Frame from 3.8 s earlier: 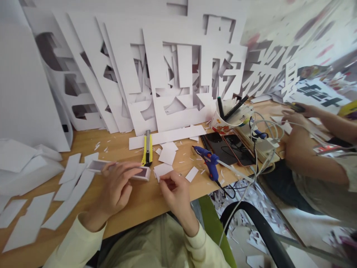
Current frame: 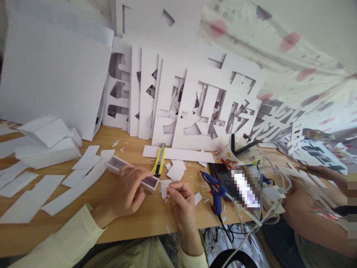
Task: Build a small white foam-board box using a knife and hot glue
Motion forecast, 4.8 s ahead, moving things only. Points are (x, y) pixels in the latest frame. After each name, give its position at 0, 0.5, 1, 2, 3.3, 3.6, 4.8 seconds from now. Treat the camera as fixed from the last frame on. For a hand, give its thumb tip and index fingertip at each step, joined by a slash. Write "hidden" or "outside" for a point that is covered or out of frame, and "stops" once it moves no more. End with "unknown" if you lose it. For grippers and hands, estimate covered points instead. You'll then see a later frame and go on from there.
thin white foam-board strip: (166, 189) (166, 188) (165, 183) (167, 185) (166, 199) (165, 199) (161, 196)
left hand: (140, 186)/(153, 176) (143, 190)/(154, 185) (144, 191)/(154, 186) (138, 183)/(149, 179) (145, 177)/(149, 176) stops
right hand: (170, 189)/(170, 187) (171, 187)/(172, 187) (171, 189)/(171, 189) (172, 190)/(172, 188) (167, 203)/(170, 203) (167, 203)/(170, 204) (166, 201)/(161, 195)

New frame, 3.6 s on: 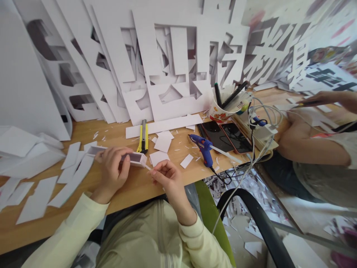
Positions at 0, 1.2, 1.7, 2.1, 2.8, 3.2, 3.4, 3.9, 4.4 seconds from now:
thin white foam-board strip: (148, 167) (151, 167) (149, 168) (151, 165) (166, 157) (172, 155) (184, 158) (183, 163) hidden
right hand: (148, 170)/(156, 171) (156, 169)/(150, 166) (149, 170)/(153, 161) (153, 164)/(157, 158) (169, 162)/(172, 157) (173, 164)/(180, 163) (186, 167)/(192, 165) (172, 155)/(172, 151) (141, 155)/(146, 147)

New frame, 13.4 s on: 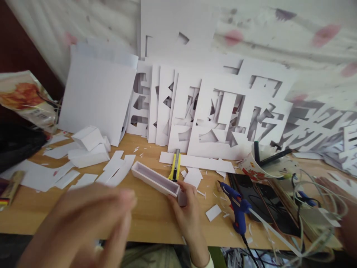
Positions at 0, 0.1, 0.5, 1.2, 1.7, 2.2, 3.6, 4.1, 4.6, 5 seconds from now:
right hand: (173, 192)/(175, 182) (173, 192)/(174, 183) (174, 192)/(173, 184) (174, 194)/(173, 183) (176, 196)/(174, 184) (180, 197)/(173, 188) (179, 206)/(171, 193) (180, 202)/(172, 191) stops

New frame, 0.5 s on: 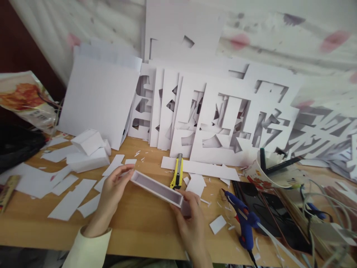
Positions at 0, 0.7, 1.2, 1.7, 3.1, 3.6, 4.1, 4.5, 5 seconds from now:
left hand: (134, 169)/(133, 168) (127, 171)/(126, 172) (128, 178)/(128, 179) (128, 178)/(130, 178) (127, 179)/(129, 178) (128, 179)/(132, 176) (127, 178)/(132, 178) stops
right hand: (177, 202)/(176, 193) (177, 204)/(176, 193) (179, 206)/(177, 193) (183, 208)/(176, 198) (182, 218)/(175, 205) (184, 214)/(176, 203) (185, 213)/(176, 204) (184, 213)/(175, 206) (183, 210)/(178, 200)

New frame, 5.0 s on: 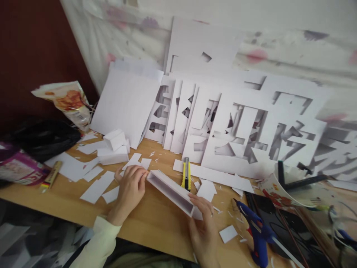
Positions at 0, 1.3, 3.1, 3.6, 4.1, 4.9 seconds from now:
small white foam-board box: (171, 193) (173, 186) (157, 158) (156, 159) (158, 159) (159, 158)
yellow utility knife: (186, 175) (186, 175) (186, 175) (187, 175) (208, 185) (220, 214)
left hand: (143, 172)/(147, 176) (177, 199)/(171, 192) (161, 174)/(150, 156) (158, 174)/(153, 167) (163, 175)/(156, 171) (188, 173)/(195, 165)
right hand: (193, 212)/(189, 200) (190, 213)/(199, 201) (201, 220)/(192, 213) (183, 186)/(186, 183) (201, 195)/(200, 199) (211, 216)/(213, 220)

